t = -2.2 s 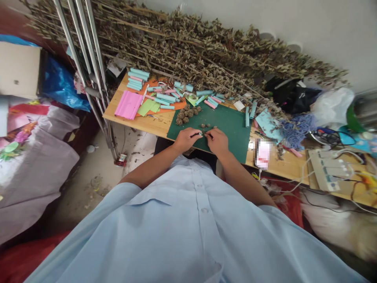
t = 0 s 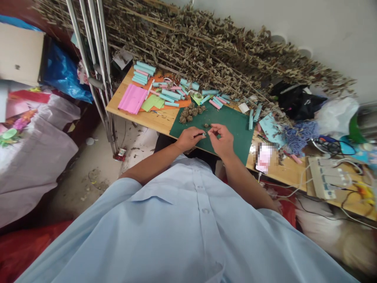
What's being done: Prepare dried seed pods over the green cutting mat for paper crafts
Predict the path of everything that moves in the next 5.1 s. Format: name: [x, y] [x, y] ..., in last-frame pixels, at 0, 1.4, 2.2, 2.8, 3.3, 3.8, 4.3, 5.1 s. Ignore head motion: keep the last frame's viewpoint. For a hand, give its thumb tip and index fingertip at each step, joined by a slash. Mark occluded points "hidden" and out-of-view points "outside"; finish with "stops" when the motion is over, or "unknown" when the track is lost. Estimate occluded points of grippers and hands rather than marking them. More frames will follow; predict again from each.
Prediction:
right hand: [210, 132]/[210, 126] [207, 134]/[208, 126] [209, 139]/[207, 134] [208, 141]/[204, 136] [208, 141]/[205, 134] [208, 141]/[205, 133] [208, 141]/[207, 132] [203, 141]/[203, 133]

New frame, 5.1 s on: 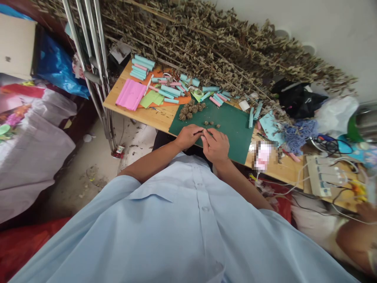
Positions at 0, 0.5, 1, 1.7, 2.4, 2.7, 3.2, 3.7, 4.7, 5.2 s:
left hand: [203, 133]/[206, 132] [202, 133]/[206, 132] [203, 133]/[206, 133] [201, 133]/[205, 132] [200, 132]/[204, 128] [200, 132]/[202, 131] [202, 129]/[200, 128] [200, 128]/[199, 127] [202, 129]/[200, 128] [204, 133]/[203, 132]
right hand: [203, 139]/[202, 131] [203, 134]/[202, 131] [204, 130]/[204, 131] [202, 133]/[204, 130] [202, 136]/[199, 126] [201, 136]/[198, 126] [215, 134]/[216, 122] [273, 163]/[278, 151] [255, 156]/[254, 146] [211, 133]/[208, 123]

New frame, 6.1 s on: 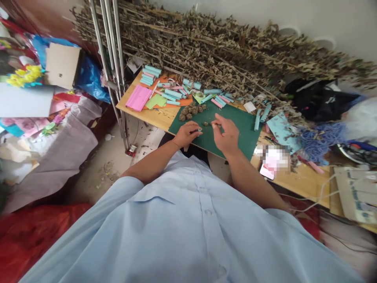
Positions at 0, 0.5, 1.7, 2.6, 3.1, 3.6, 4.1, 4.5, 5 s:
light blue paper tube: [199, 130] [195, 125] [190, 124] [200, 130] [200, 131] stops
left hand: [203, 133]/[202, 132] [195, 121]/[192, 119] [188, 121]/[186, 120] [200, 131]/[204, 128] [200, 134]/[204, 128] [203, 133]/[205, 131] stops
right hand: [215, 126]/[212, 115] [200, 139]/[201, 137] [192, 126]/[196, 125] [209, 133]/[211, 134] [208, 132]/[210, 131] [206, 129]/[206, 129] [205, 131]/[202, 128] [206, 131]/[204, 131] [205, 134]/[201, 133]

